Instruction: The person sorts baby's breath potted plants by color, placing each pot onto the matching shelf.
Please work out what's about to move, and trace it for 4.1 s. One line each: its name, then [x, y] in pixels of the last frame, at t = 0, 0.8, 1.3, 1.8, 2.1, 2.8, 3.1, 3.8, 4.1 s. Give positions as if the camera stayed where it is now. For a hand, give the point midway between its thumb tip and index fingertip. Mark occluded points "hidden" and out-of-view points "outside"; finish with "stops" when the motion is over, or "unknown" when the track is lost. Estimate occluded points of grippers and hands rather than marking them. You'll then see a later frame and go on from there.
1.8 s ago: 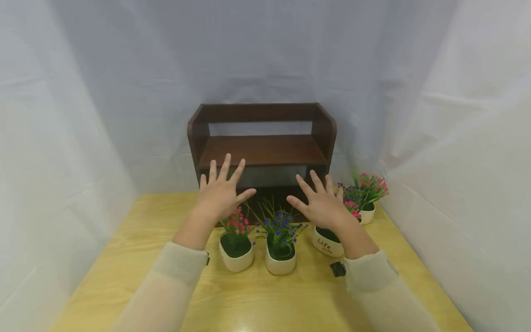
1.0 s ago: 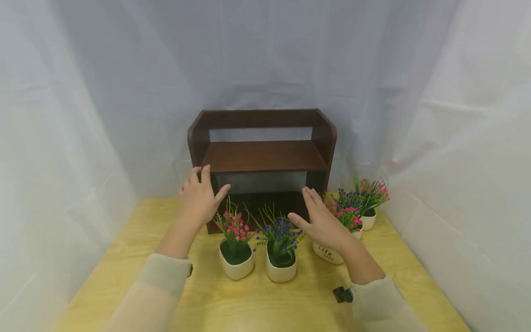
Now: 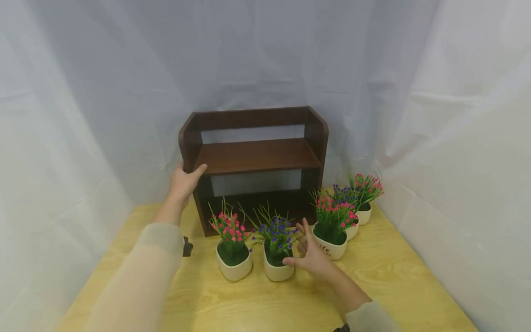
purple baby's breath in white pot: [278, 251] [278, 251] [278, 251] [278, 238] [280, 224] [283, 186] [285, 169] [290, 152] [290, 146]
right hand: [287, 235] [273, 253] [275, 253] [277, 241] [277, 228] [277, 194] [280, 178] [289, 159] [290, 155]

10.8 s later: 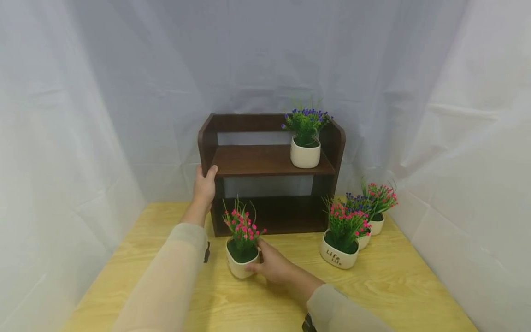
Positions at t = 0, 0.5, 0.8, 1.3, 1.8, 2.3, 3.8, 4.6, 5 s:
pink baby's breath in white pot: [243, 245] [248, 230] [250, 228] [251, 222] [250, 218] [247, 214] [242, 208] stops
right hand: [241, 248] [245, 234] [247, 232] [249, 225] [250, 221] [246, 218] [241, 214] [249, 215] [255, 216]

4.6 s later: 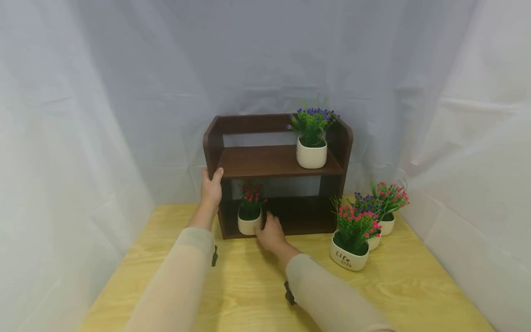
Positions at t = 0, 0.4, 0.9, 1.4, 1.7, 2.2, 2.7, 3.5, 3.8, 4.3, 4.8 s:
right hand: [255, 217] [262, 218] [276, 221] [292, 213] [304, 209] [320, 204] [353, 203] [373, 224] [374, 232] [360, 242] [352, 246]

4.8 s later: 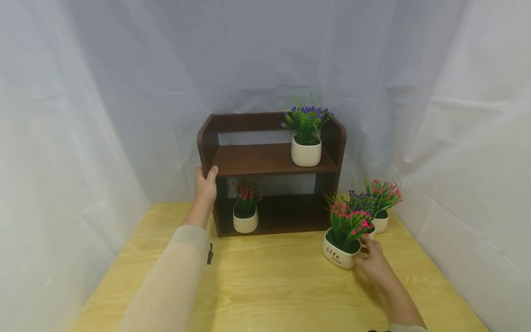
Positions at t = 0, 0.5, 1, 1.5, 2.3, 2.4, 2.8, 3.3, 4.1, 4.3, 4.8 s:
pink baby's breath in white pot: [344, 236] [342, 237] [340, 238] [331, 235] [310, 228] [309, 226] [301, 222] [296, 218] [288, 215] [286, 214] [282, 211]
right hand: [346, 244] [342, 244] [338, 245] [329, 242] [309, 233] [307, 232] [299, 229] [295, 224] [286, 219] [284, 218] [279, 217]

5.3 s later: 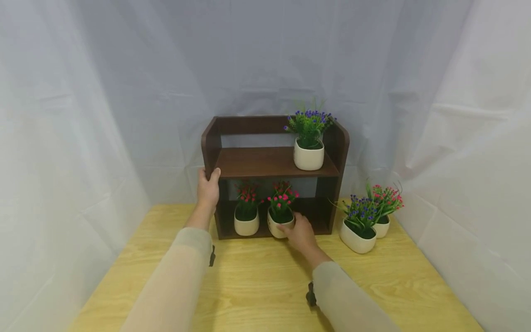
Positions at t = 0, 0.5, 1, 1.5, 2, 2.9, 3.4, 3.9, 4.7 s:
right hand: [277, 217] [276, 218] [276, 216] [276, 216] [278, 216] [291, 214] [301, 209] [321, 207] [356, 211]

